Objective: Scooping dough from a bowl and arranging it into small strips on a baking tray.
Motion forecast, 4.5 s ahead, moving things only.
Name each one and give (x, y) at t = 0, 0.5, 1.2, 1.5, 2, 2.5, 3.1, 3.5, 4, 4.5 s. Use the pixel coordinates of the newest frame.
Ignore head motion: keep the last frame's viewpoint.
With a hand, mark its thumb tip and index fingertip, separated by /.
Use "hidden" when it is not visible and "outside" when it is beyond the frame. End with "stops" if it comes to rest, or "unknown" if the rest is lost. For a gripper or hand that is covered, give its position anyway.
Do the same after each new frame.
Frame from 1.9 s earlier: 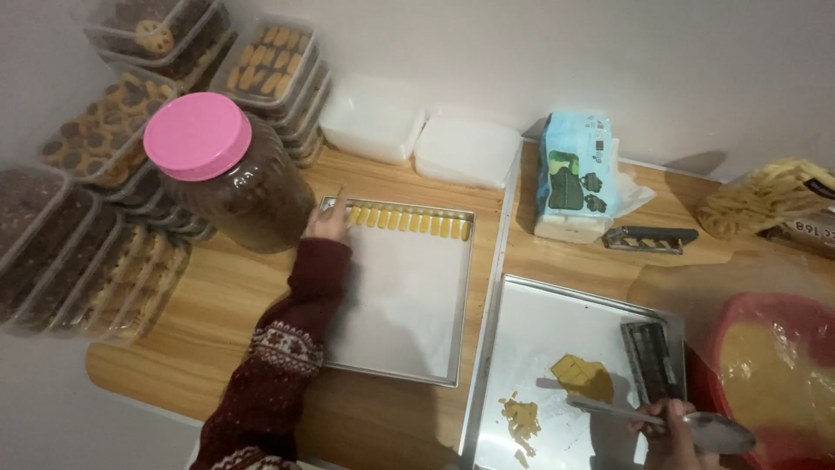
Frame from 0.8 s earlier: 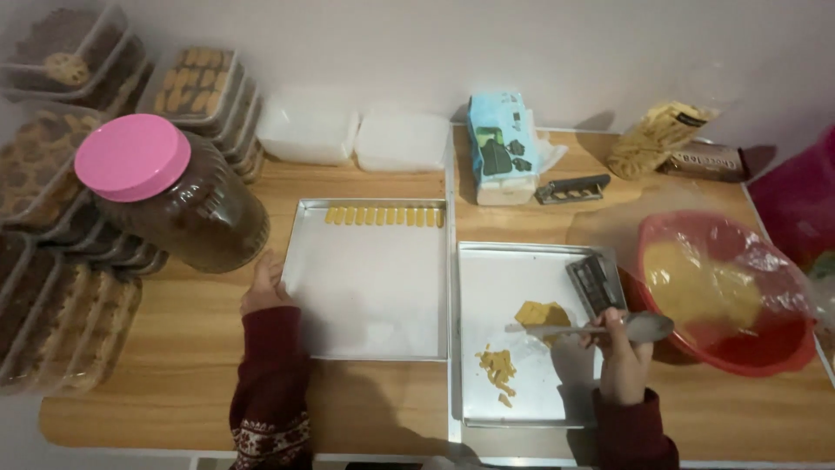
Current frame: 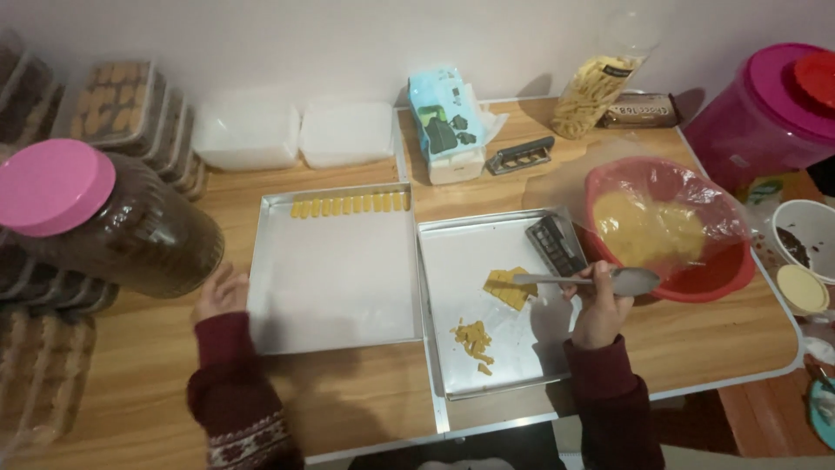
metal spoon: (586, 281) (587, 277) (587, 271) (576, 262) (603, 245) (598, 254) (567, 237) (577, 234) (564, 240) (571, 238)
left hand: (224, 272)/(218, 265) (237, 274)/(233, 271) (238, 276)/(237, 269) (234, 273)/(237, 269) (224, 275)/(221, 269) (258, 279)/(240, 260) (254, 282)/(240, 274) (325, 261)/(313, 245) (503, 309)/(506, 291) (488, 299)/(485, 269)
right hand: (603, 260)/(589, 273) (603, 261)/(593, 270) (606, 256)/(586, 267) (588, 256)/(574, 255) (603, 243)/(594, 240) (593, 253)/(585, 248) (567, 235)/(559, 235) (581, 226)/(572, 234) (560, 242)/(559, 235) (558, 244)/(566, 229)

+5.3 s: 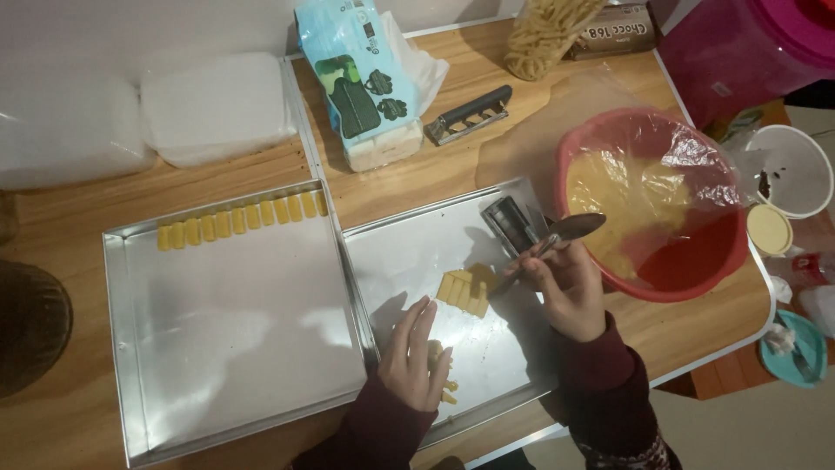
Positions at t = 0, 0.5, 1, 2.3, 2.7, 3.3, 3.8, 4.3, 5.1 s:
metal spoon: (545, 249) (566, 247) (558, 244) (541, 261) (538, 262) (537, 264) (540, 271) (534, 273) (533, 274)
right hand: (525, 259)/(527, 246) (553, 250)/(571, 223) (527, 262)/(541, 232) (516, 273)/(524, 272) (515, 275)/(524, 276) (515, 275)/(524, 278) (521, 279)/(523, 276) (524, 282)/(522, 279) (527, 283)/(521, 278)

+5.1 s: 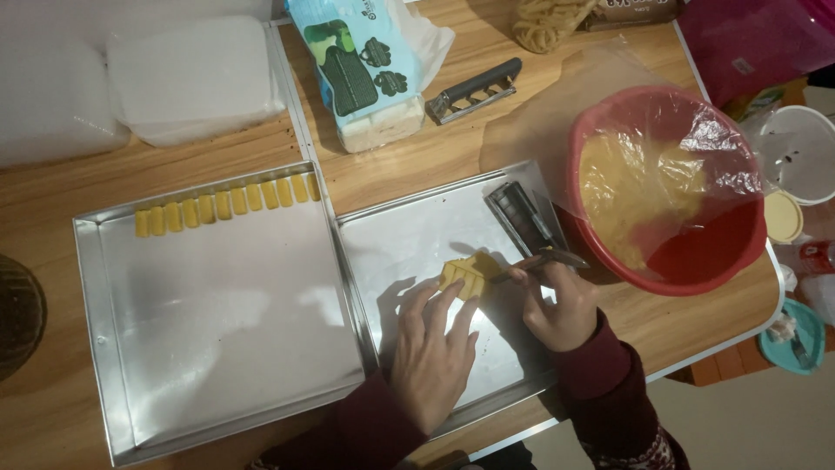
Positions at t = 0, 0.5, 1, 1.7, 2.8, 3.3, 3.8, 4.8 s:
metal spoon: (535, 262) (535, 264) (531, 267) (545, 236) (541, 234) (540, 235) (532, 240) (529, 253)
small yellow dough strip: hidden hidden hidden (485, 298) (485, 298) (485, 298) (484, 303) (470, 318)
right hand: (529, 272)/(523, 267) (527, 271)/(522, 271) (528, 274)/(514, 270) (517, 253)/(523, 254) (515, 257)/(520, 249) (512, 255)/(519, 253) (507, 263)/(512, 261) (501, 276)/(504, 279)

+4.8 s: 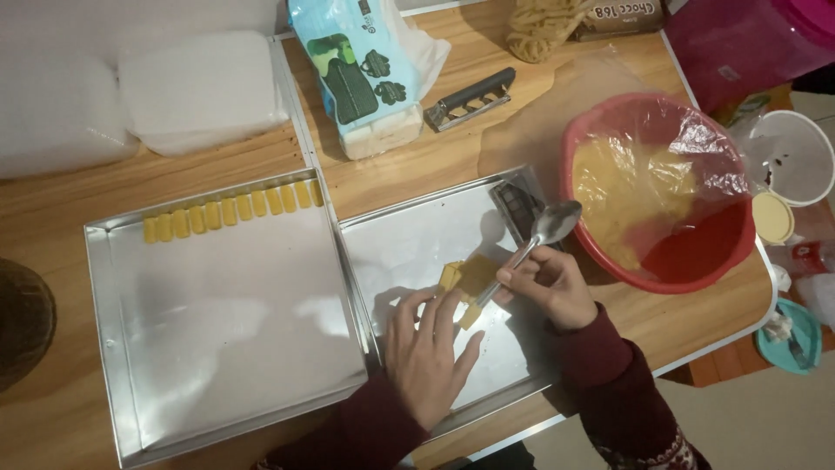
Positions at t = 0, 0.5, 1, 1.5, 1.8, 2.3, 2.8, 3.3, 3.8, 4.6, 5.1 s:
metal spoon: (526, 253) (523, 264) (530, 278) (529, 279) (526, 279) (529, 267) (522, 281) (522, 280) (530, 276) (521, 285) (531, 288)
small yellow dough strip: (470, 316) (461, 319) (461, 319) (463, 324) (464, 326) (486, 328) (474, 334) (474, 333) (476, 328) (473, 335) (508, 357)
left hand: (480, 329)/(457, 292) (472, 316)/(458, 307) (475, 319)/(458, 309) (477, 318)/(463, 312) (480, 320)/(465, 316) (499, 340)/(477, 314) (486, 329)/(471, 322) (487, 329)/(469, 323) (488, 327)/(470, 319) (480, 326)/(468, 326) (506, 382)/(513, 333)
right hand: (499, 276)/(502, 278) (497, 288)/(494, 283) (498, 296)/(511, 292) (499, 299)/(507, 296) (502, 295)/(508, 294) (510, 279)/(511, 286) (501, 298)/(504, 300) (500, 298)/(502, 300) (507, 293)/(509, 296) (534, 261)/(525, 252) (533, 259)/(524, 254)

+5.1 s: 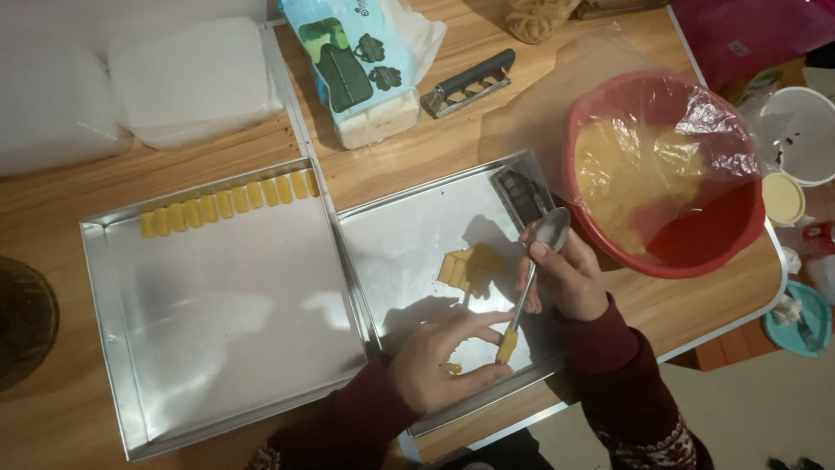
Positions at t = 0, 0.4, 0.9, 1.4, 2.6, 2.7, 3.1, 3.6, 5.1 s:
metal spoon: (531, 275) (529, 280) (522, 295) (511, 301) (532, 271) (532, 269) (525, 278) (534, 276) (547, 284)
small yellow dough strip: (508, 346) (509, 350) (516, 368) (508, 377) (493, 328) (484, 318) (468, 315) (475, 304) (490, 319)
left hand: (507, 371)/(513, 321) (509, 372)/(514, 334) (510, 396)/(530, 350) (509, 400)/(521, 365) (505, 358)/(496, 300) (494, 338)/(485, 300) (482, 323)/(472, 294) (484, 326)/(470, 294) (448, 357)/(438, 358)
right hand: (533, 246)/(524, 241) (531, 251)/(519, 245) (517, 266)/(506, 264) (505, 277)/(494, 272) (544, 242)/(535, 232) (547, 242)/(542, 233) (542, 253)/(543, 243) (550, 253)/(556, 244) (564, 257)/(568, 252)

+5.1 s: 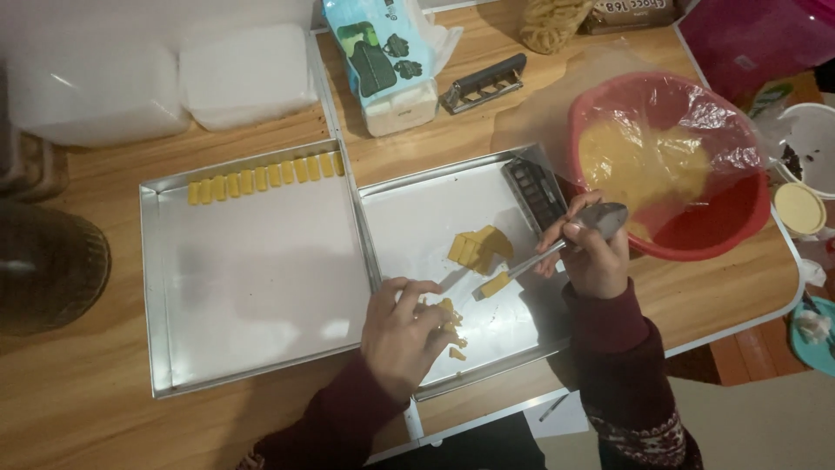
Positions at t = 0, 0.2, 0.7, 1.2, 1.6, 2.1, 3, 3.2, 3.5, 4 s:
metal spoon: (549, 252) (550, 251) (530, 264) (539, 261) (524, 280) (515, 285) stops
small yellow dough strip: (494, 285) (494, 286) (474, 300) (484, 298) (479, 324) (469, 324) (475, 336) (469, 331) (463, 322) (458, 320)
left hand: (453, 322)/(445, 324) (450, 315)/(445, 314) (451, 307)/(451, 313) (436, 305)/(438, 308) (455, 315)/(461, 296) (478, 327)/(471, 323) (483, 337)/(478, 332) (484, 338)/(472, 308) (471, 326)/(466, 312) (469, 325)/(460, 307)
right hand: (565, 226)/(569, 221) (564, 227)/(567, 223) (544, 242)/(546, 231) (553, 238)/(555, 226) (534, 256)/(532, 248) (525, 266)/(521, 257) (522, 273)/(519, 264) (522, 265)/(520, 255) (524, 267)/(525, 257) (523, 274)/(528, 263)

